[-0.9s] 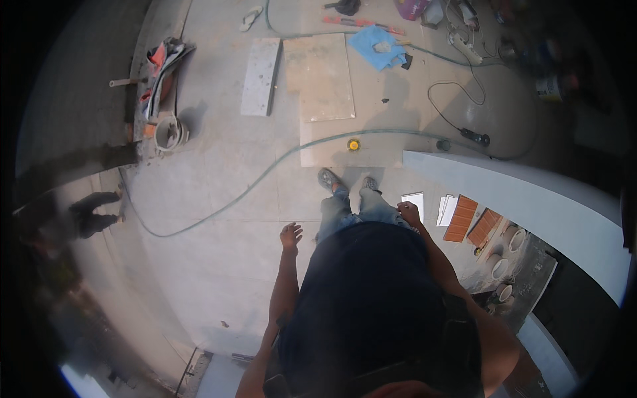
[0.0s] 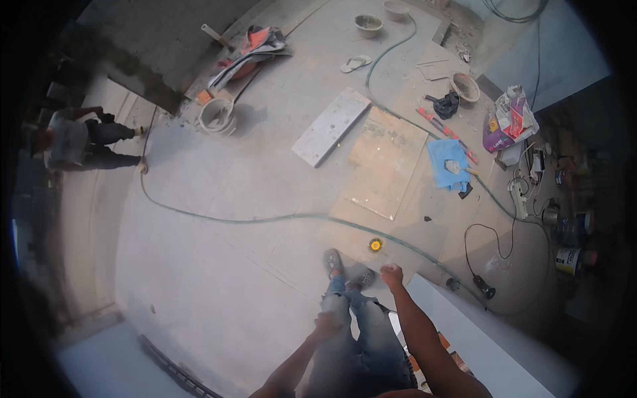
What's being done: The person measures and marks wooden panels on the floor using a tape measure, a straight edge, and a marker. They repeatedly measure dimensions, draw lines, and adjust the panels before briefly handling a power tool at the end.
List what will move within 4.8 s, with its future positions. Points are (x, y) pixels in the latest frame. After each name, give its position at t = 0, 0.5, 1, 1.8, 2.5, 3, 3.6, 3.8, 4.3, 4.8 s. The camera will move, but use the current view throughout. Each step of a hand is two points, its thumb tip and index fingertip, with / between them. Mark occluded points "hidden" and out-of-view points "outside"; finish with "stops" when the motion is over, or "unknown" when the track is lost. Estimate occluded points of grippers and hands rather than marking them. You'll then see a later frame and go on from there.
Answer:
yellow-centered grinding disc: (375, 245) (375, 245) (368, 250) (408, 258) (443, 173) (507, 186) (563, 193) (553, 221) (523, 237) (522, 237)
left hand: (343, 325)/(334, 311) (333, 316)/(316, 299) (331, 311)/(319, 299) (406, 248)/(402, 253) (454, 170)/(445, 173) (516, 181)/(507, 189) (565, 190)/(562, 189) (554, 215)/(551, 214) (522, 237)/(522, 233) (520, 232)/(521, 230)
right hand: (380, 269)/(382, 268) (372, 242)/(388, 250) (368, 247)/(376, 249) (424, 250)/(421, 247) (462, 273)/(456, 274) (540, 276)/(534, 278) (564, 264)/(562, 266) (556, 238)/(557, 243) (523, 191)/(523, 190) (518, 189)/(516, 186)

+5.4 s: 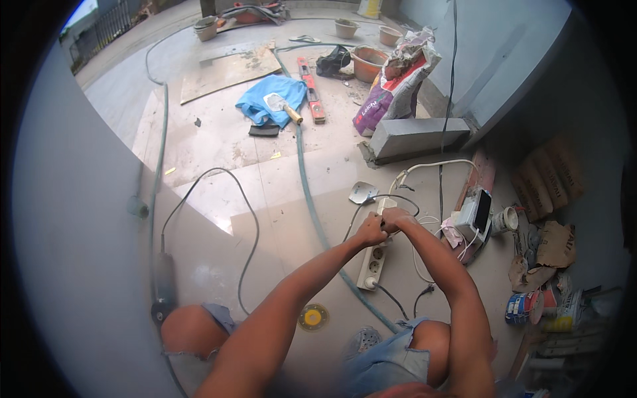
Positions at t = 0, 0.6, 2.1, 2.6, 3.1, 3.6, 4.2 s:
white power strip: (376, 249) (376, 249) (376, 240) (370, 267) (373, 274) (366, 256) (370, 252)
black plug with power cord: (382, 225) (378, 224) (387, 222) (392, 254) (397, 263) (446, 245) (486, 161)
left hand: (386, 232)/(382, 220) (375, 234)/(376, 226) (377, 229)/(367, 210) (396, 231)/(391, 244) (403, 255)/(398, 259) (386, 230)/(380, 241) (384, 219)/(385, 228)
right hand: (384, 233)/(386, 222) (381, 230)/(382, 225) (389, 227)/(395, 224) (391, 263)/(398, 259) (393, 275)/(405, 270) (441, 255)/(452, 249) (495, 159)/(487, 146)

